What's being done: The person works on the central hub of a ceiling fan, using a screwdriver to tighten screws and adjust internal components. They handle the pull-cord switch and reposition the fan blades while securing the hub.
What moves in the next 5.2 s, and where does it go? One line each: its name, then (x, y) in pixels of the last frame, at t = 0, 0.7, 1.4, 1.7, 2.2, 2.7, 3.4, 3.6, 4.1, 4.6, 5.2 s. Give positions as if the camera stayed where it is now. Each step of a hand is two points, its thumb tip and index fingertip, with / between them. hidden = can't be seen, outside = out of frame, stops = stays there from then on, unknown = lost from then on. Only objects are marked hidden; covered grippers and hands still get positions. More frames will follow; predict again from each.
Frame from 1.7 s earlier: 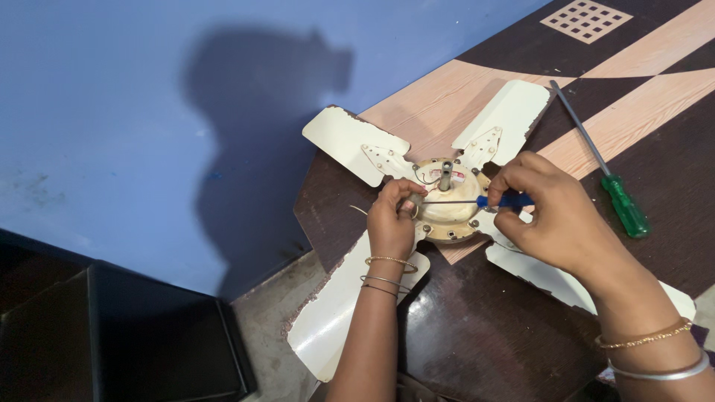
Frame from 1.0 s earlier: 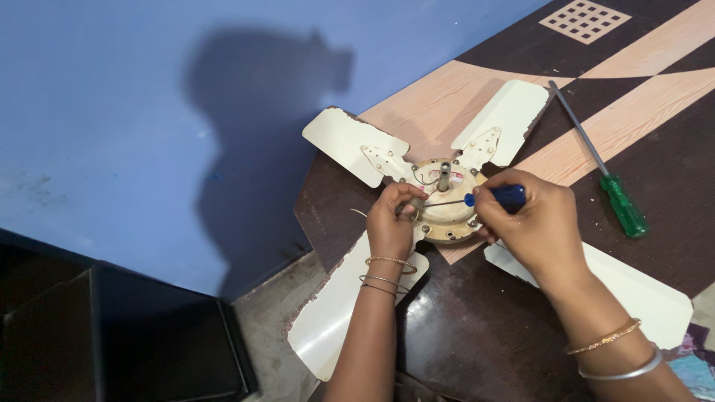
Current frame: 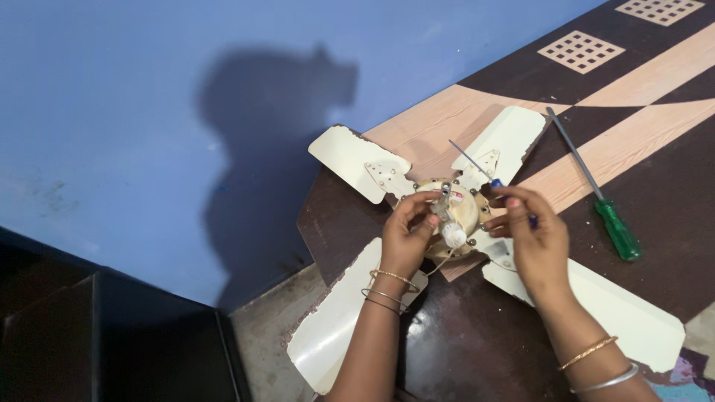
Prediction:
blue-handled screwdriver: (496, 183) (464, 192) (505, 204) (487, 210) (485, 209) (485, 211) (484, 213) (492, 208) (481, 213) (482, 219) (483, 219)
clear wire connector with white capacitor: (447, 221) (449, 223) (418, 220) stops
left hand: (438, 218)/(437, 195) (438, 217)/(444, 198) (417, 206)/(412, 189) (410, 214)/(419, 190) (413, 232)/(422, 190) (415, 223)/(426, 183) (412, 226)/(424, 181) stops
right hand: (509, 201)/(494, 193) (468, 236)/(461, 209) (522, 210)/(520, 198) (504, 214)/(499, 203) (499, 213)/(496, 203) (501, 223)/(497, 208) (487, 229)/(489, 210) (505, 219)/(505, 202) (493, 224)/(492, 208) (488, 218)/(496, 209) (486, 228)/(492, 212)

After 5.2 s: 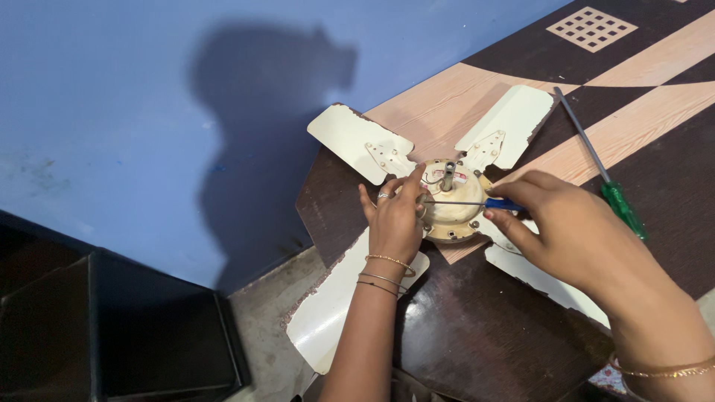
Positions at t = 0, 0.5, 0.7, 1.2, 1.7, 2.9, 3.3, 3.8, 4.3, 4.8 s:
blue-handled screwdriver: (489, 203) (490, 201) (491, 205) (490, 203) (503, 201) (462, 249) (480, 212) (480, 193) (477, 193) (468, 199)
clear wire connector with white capacitor: (422, 208) (423, 205) (423, 205) (424, 205) (426, 204) (452, 203) (453, 210) (456, 211) (455, 222) (452, 224)
left hand: (410, 211)/(422, 166) (415, 206)/(419, 164) (415, 208)/(421, 165) (416, 205)/(423, 166) (414, 206)/(425, 165) (438, 198)/(421, 176) (440, 199)/(442, 191) (445, 200)/(446, 191) (449, 194)/(454, 188) (441, 193)/(436, 192)
right hand: (493, 213)/(499, 196) (496, 210)/(496, 187) (502, 205)/(505, 199) (498, 208)/(502, 191) (520, 209)/(506, 189) (473, 263)/(451, 245) (471, 226)/(469, 210) (477, 208)/(477, 197) (469, 211)/(470, 202) (465, 216)/(471, 200)

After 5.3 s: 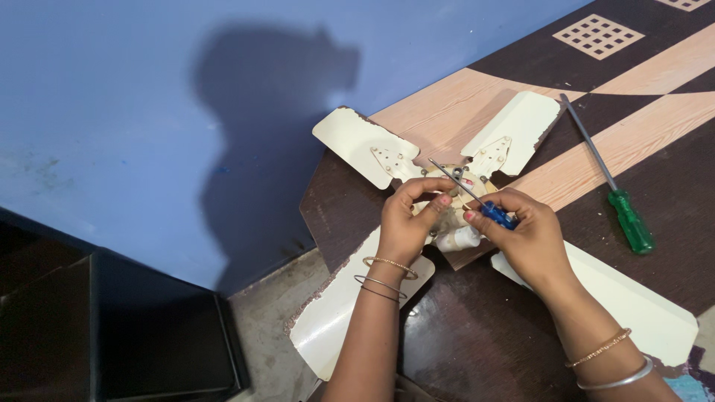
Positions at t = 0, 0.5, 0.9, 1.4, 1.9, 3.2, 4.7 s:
blue-handled screwdriver: (479, 202) (476, 207) (482, 200) (476, 204) (476, 199) (463, 205) (496, 213)
clear wire connector with white capacitor: (455, 228) (453, 228) (456, 228) (453, 227) (452, 225) (455, 225) (428, 214)
left hand: (450, 198)/(450, 185) (446, 200)/(447, 196) (445, 196)/(448, 187) (447, 194)/(451, 193) (447, 219)/(442, 208) (451, 219)/(458, 208) (416, 213)/(434, 202)
right hand: (470, 218)/(472, 210) (467, 225)/(466, 216) (469, 217)/(473, 208) (465, 220)/(468, 213) (467, 216)/(468, 208) (466, 216)/(474, 207) (496, 223)/(503, 208)

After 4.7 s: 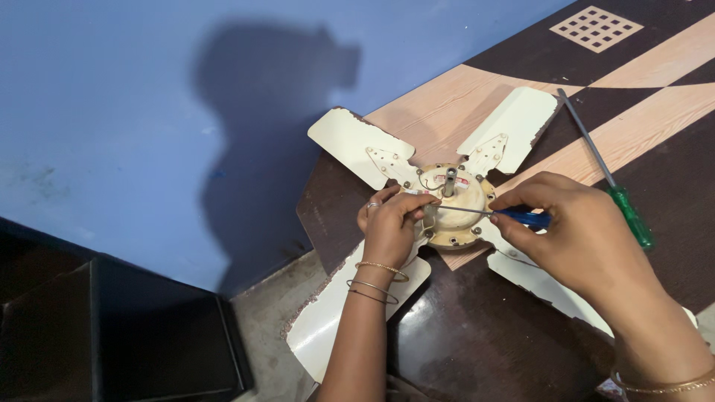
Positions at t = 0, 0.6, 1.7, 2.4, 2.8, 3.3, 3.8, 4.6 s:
right hand: (494, 224)/(502, 208) (493, 226)/(501, 208) (502, 232)/(507, 209) (511, 232)/(521, 220) (508, 213)/(518, 207) (509, 232)/(512, 220) (511, 225)/(513, 205) (504, 217)/(513, 206)

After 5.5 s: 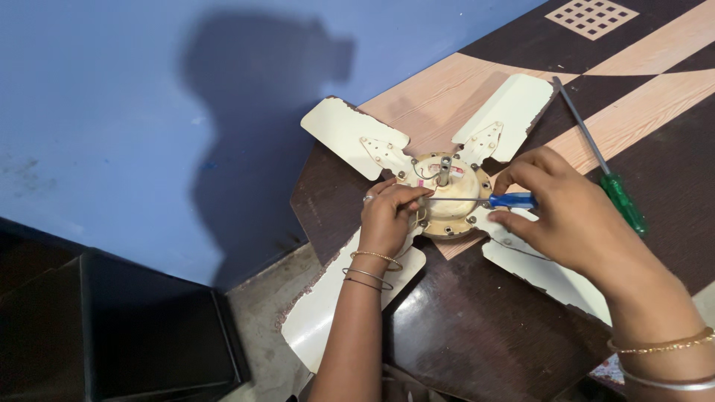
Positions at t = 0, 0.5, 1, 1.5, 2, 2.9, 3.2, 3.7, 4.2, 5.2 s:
right hand: (490, 211)/(500, 190) (491, 212)/(504, 189) (503, 214)/(504, 199) (489, 206)/(499, 199) (480, 210)/(492, 198) (493, 208)/(501, 196) (491, 208)/(501, 197) (484, 213)/(501, 202) (487, 205)/(500, 198) (482, 210)/(502, 207)

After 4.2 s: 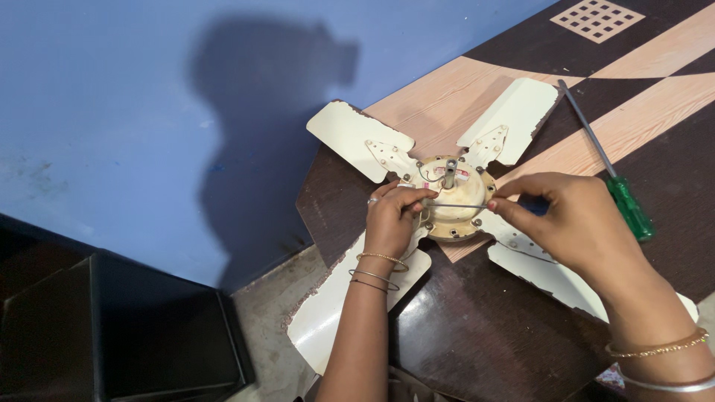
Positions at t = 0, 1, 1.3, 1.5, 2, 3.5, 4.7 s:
left hand: (417, 206)/(432, 192) (416, 206)/(431, 192) (415, 203)/(428, 188) (417, 206)/(429, 191) (418, 203)/(429, 191) (413, 207)/(429, 193) (403, 205)/(419, 191)
right hand: (492, 208)/(505, 201) (487, 213)/(507, 210) (492, 221)/(503, 206) (491, 212)/(504, 201) (491, 225)/(491, 209) (492, 208)/(502, 211) (478, 220)/(485, 208)

